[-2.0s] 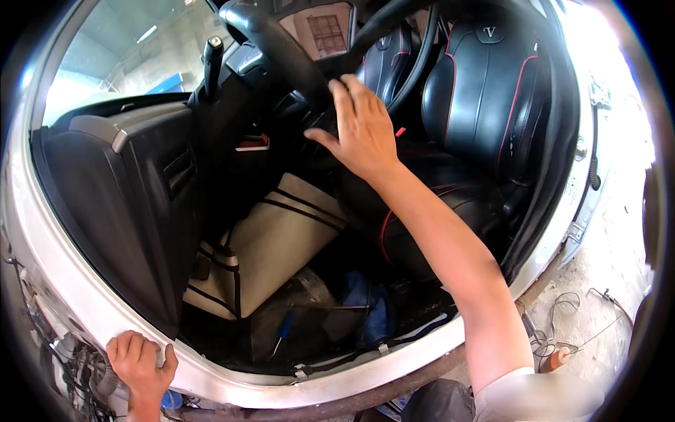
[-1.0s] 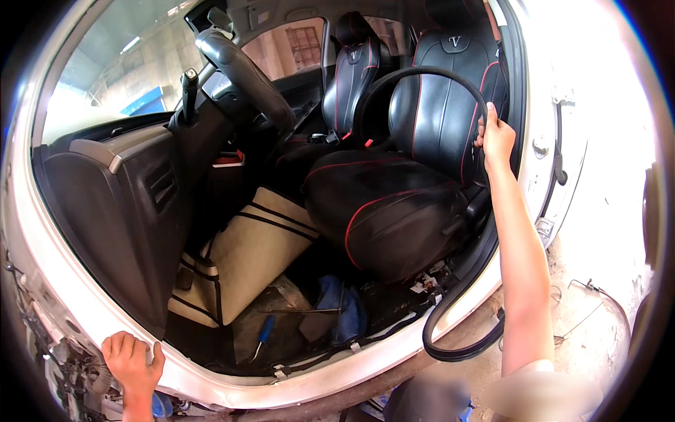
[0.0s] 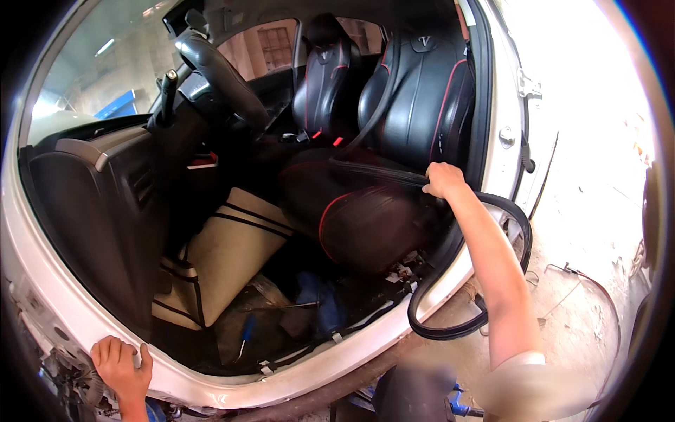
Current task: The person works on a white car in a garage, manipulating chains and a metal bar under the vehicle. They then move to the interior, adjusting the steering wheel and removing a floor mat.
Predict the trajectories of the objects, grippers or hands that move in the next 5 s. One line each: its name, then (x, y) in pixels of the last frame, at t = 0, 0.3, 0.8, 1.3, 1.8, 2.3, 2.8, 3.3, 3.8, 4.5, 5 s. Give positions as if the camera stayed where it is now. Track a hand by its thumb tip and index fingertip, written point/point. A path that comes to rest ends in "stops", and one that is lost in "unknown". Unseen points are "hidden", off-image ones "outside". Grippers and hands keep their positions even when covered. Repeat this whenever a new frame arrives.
black rubber door seal: (443, 186) (472, 198) (507, 179) (425, 170) (396, 176) (427, 169) (407, 192) (396, 188) stops
right hand: (428, 191)/(435, 181) (466, 218)/(473, 190) (504, 183)/(508, 196) (430, 133)/(441, 134) (374, 173)/(392, 153) (420, 174)/(427, 153) (391, 175)/(408, 162) (288, 299)/(274, 288) (266, 326)/(265, 320) (263, 387)/(262, 381) (314, 306)/(308, 299)

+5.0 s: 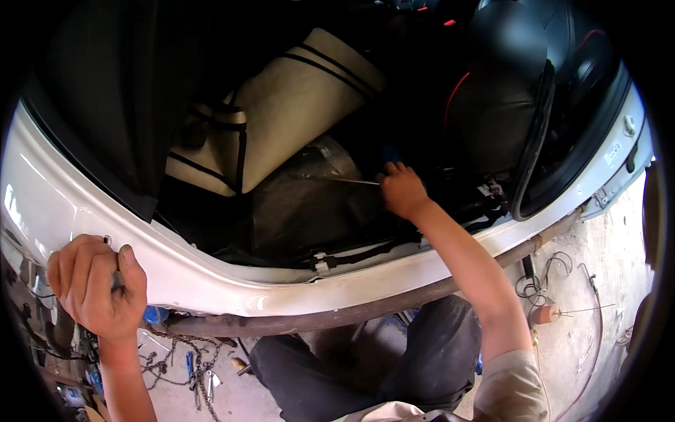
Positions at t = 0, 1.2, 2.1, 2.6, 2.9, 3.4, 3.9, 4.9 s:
metal T-handle socket wrench: (348, 180) (323, 190) (329, 185) (329, 185) (329, 185) (329, 185) (329, 185) (406, 144)
black floor liner: (290, 211) (290, 211) (290, 211) (259, 212) (266, 211) (278, 211) (264, 186) (278, 186)
left hand: (120, 240)/(113, 263) (98, 287)/(99, 296) (102, 308)/(102, 308) (106, 284)/(108, 299) (107, 293)/(110, 309) (111, 250)/(109, 270) (254, 196)/(234, 196) (242, 166)/(245, 193)
right hand: (388, 191)/(382, 180) (355, 179)/(364, 165) (321, 194)/(323, 182) (206, 167)/(216, 168) (224, 140)/(231, 140) (234, 235)/(238, 227) (260, 164)/(272, 166) (430, 166)/(432, 160)

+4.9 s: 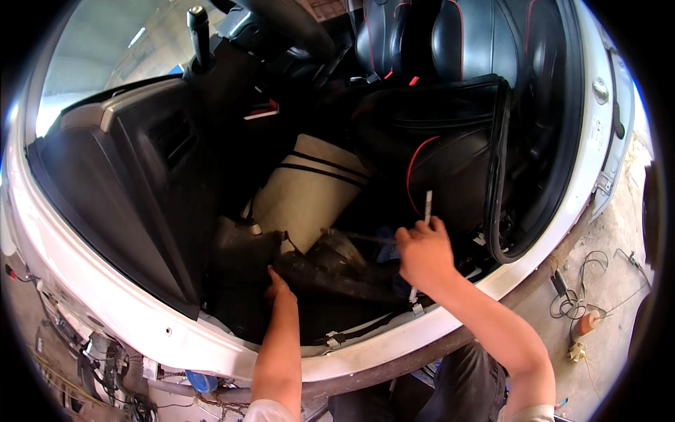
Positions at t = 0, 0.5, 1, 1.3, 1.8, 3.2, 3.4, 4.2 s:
metal T-handle socket wrench: (374, 239) (397, 118) (396, 119) (397, 115) (395, 119) hidden (410, 110) (404, 116)
black floor liner: (306, 276) (308, 276) (319, 254) (330, 249) (314, 257) (318, 264) (309, 268) (306, 274)
left hand: (271, 265)/(279, 285) (267, 267)/(281, 272) (257, 249)/(278, 262) (272, 234)/(288, 256) (256, 250)/(250, 276) (260, 241)/(231, 257) (252, 243)/(220, 261) (240, 231)/(229, 245)
right hand: (409, 245)/(409, 240) (434, 129)/(430, 121) (431, 127)/(428, 119) (437, 126)/(435, 115) (428, 130)/(426, 124) unknown

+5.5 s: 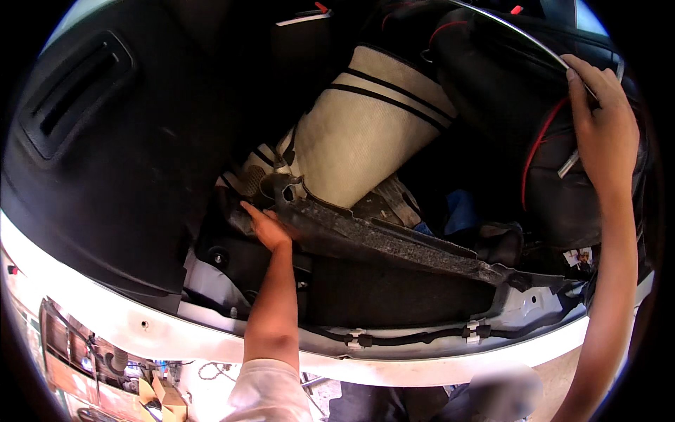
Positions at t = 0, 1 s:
metal T-handle socket wrench: (527, 37) (545, 40)
left hand: (266, 212)/(242, 205) (270, 195)/(262, 198)
right hand: (575, 78)/(569, 60) (589, 101)/(580, 64)

